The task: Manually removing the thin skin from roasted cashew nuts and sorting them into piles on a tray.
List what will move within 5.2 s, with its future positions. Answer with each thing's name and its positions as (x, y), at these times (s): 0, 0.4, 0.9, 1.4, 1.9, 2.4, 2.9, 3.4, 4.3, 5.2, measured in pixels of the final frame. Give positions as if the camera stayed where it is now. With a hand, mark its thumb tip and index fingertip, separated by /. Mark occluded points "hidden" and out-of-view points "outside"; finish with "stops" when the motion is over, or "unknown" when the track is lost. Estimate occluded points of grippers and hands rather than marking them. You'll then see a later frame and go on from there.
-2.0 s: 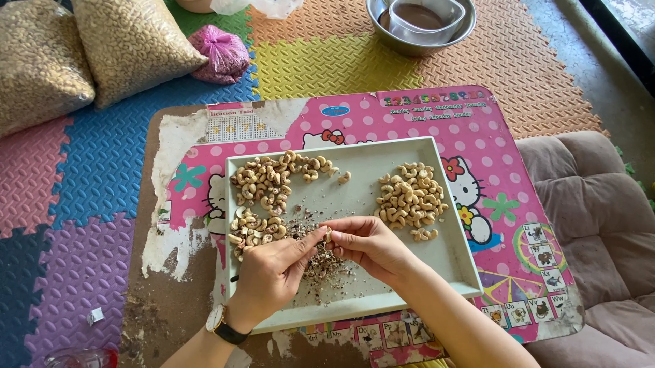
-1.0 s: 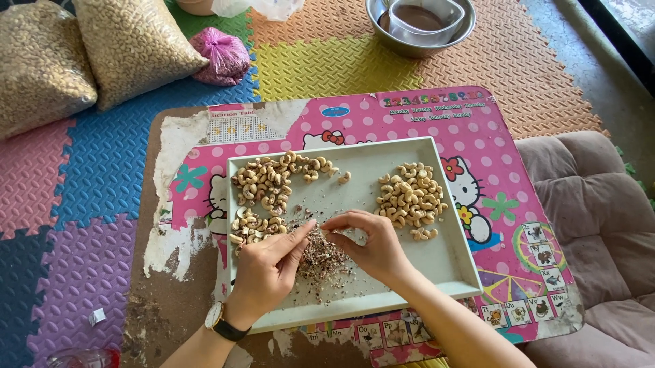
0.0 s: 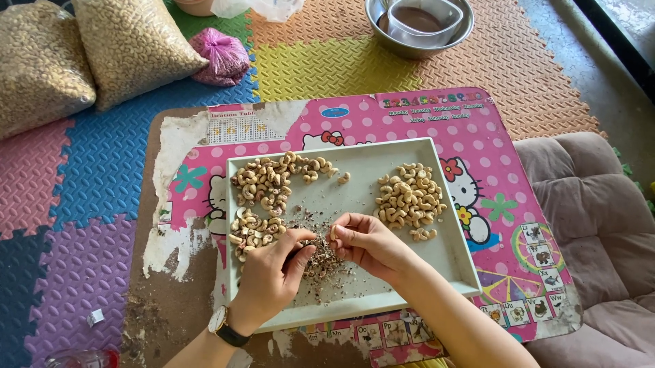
small black-handled knife: (294, 251) (237, 278) (236, 275) (236, 277) (267, 227) (260, 215) (256, 243) (227, 279) stops
cashew nut: (334, 235) (330, 239) (331, 239) (330, 242) (417, 186) hidden hidden hidden hidden hidden
cashew nut: (313, 176) (313, 176) (313, 176) (313, 176) (313, 176) (309, 180) (309, 203) (317, 233) stops
left hand: (312, 251)/(313, 235) (311, 254)/(328, 230) (310, 258)/(328, 236) (306, 252)/(323, 230) (290, 225)/(275, 229) (266, 210)/(275, 210) (282, 229)/(288, 224) (300, 251)/(312, 220) (293, 256)/(312, 222) (293, 255)/(315, 226)
right hand: (339, 229)/(336, 231) (338, 235)/(330, 234) (338, 236)/(332, 236) (339, 240)/(332, 237) (414, 194)/(417, 185) (316, 181)/(309, 178) (317, 208)/(304, 189) (329, 230)/(328, 229) (327, 242)/(320, 224) (328, 244)/(320, 228)

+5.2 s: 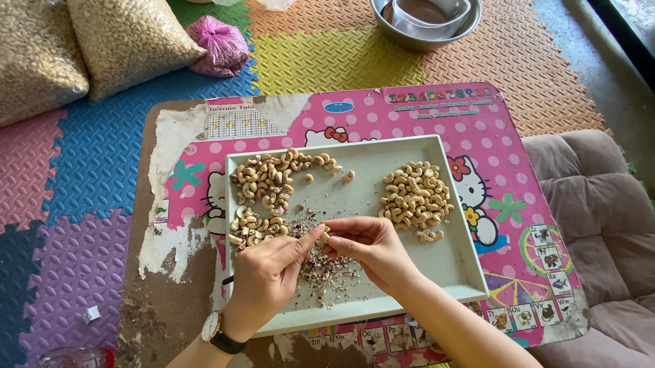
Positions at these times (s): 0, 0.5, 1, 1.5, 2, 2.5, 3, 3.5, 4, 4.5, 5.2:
small black-handled knife: (228, 279) (225, 277) (225, 279) (224, 277) (226, 274) (223, 272) (226, 273) (224, 270) (228, 274) (227, 273) (275, 257)

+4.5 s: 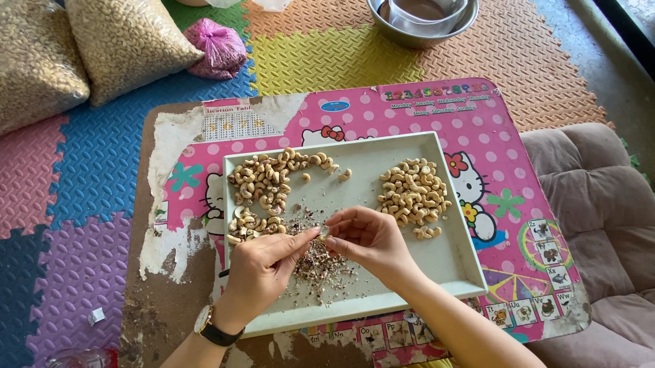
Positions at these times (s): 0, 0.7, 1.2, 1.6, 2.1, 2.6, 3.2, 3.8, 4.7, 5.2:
small black-handled knife: (224, 273) (272, 257) (228, 276) (226, 274) (224, 273) (225, 273) (223, 273) (227, 278) (285, 243) (278, 228)
left hand: (297, 255)/(318, 229) (302, 253)/(317, 233) (303, 252)/(318, 223) (302, 254)/(320, 226) (298, 253)/(320, 230) (298, 256)/(318, 231) (298, 254)/(318, 229) (303, 252)/(318, 226) (301, 239)/(303, 213) (294, 229)/(296, 240)
right hand: (330, 247)/(328, 224) (329, 249)/(335, 223) (334, 241)/(324, 216) (329, 246)/(324, 222) (329, 247)/(324, 224) (328, 249)/(324, 227) (328, 249)/(323, 227) (333, 244)/(328, 219) (332, 245)/(326, 226) (337, 235)/(333, 230)

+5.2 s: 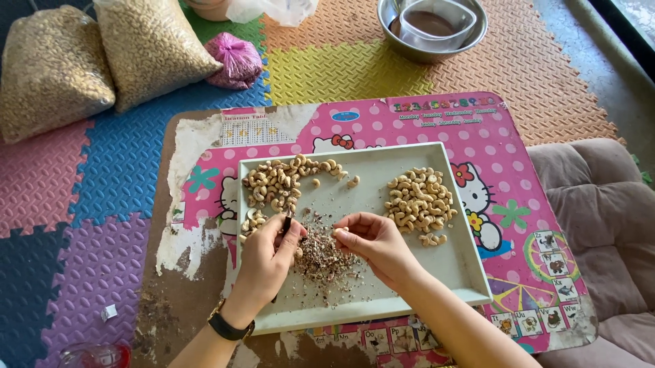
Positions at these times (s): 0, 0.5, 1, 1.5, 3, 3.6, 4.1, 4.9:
small black-handled knife: (286, 227) (291, 233) (291, 241) (289, 242) (312, 229) (235, 272) (235, 273) (236, 266)
cashew nut: (339, 233) (335, 245) (331, 262) (324, 284) (324, 223) (326, 226) stops
left hand: (301, 228)/(303, 239) (306, 237)/(313, 249) (309, 242)/(314, 255) (296, 244)/(311, 254) (308, 243)/(320, 211) (307, 244)/(321, 208) (307, 246)/(323, 210) (303, 241)/(321, 214)
right hand: (342, 236)/(338, 231) (355, 314)/(350, 347) (328, 318)/(329, 344) (324, 277)/(319, 281) (333, 232)/(323, 218) (339, 227)/(325, 219) stops

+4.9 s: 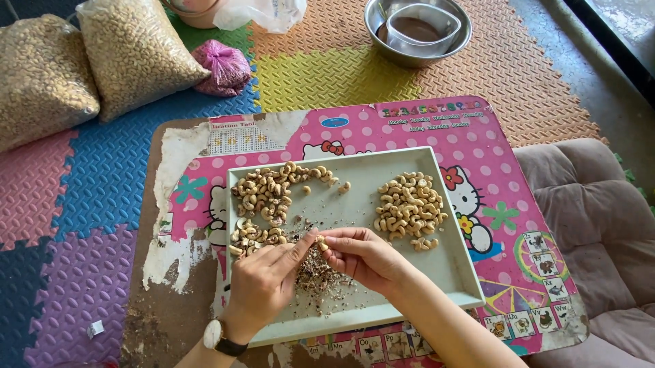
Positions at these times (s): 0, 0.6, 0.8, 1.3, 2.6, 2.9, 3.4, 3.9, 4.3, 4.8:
small black-handled knife: (227, 287) (229, 290) (230, 291) (229, 290) (310, 248) (228, 293) stops
right hand: (333, 240)/(318, 236) (331, 243)/(319, 233) (331, 244)/(319, 232) (333, 241)/(321, 235) (326, 252)/(320, 233) (324, 256)/(319, 235) stops

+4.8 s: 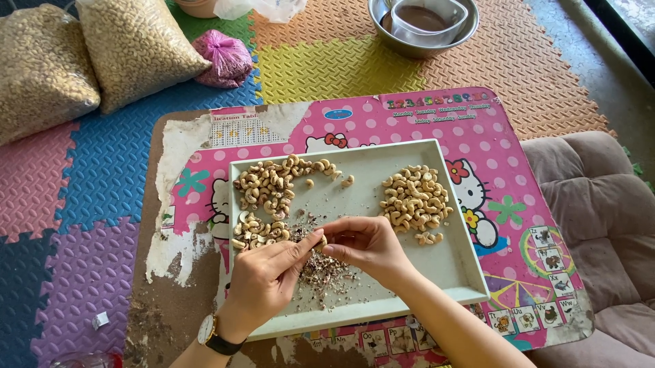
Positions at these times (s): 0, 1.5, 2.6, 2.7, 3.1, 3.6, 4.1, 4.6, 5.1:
small black-handled knife: (228, 285) (227, 283) (279, 270) (279, 270) (228, 282) (280, 268) (279, 269) (281, 265) (278, 261)
right hand: (326, 253)/(320, 232) (326, 254)/(321, 234) (326, 254)/(321, 233) (326, 254)/(322, 234) (326, 254)/(322, 233) (326, 251)/(330, 218) (326, 253)/(327, 228) (326, 251)/(328, 226) (333, 236)/(323, 226)

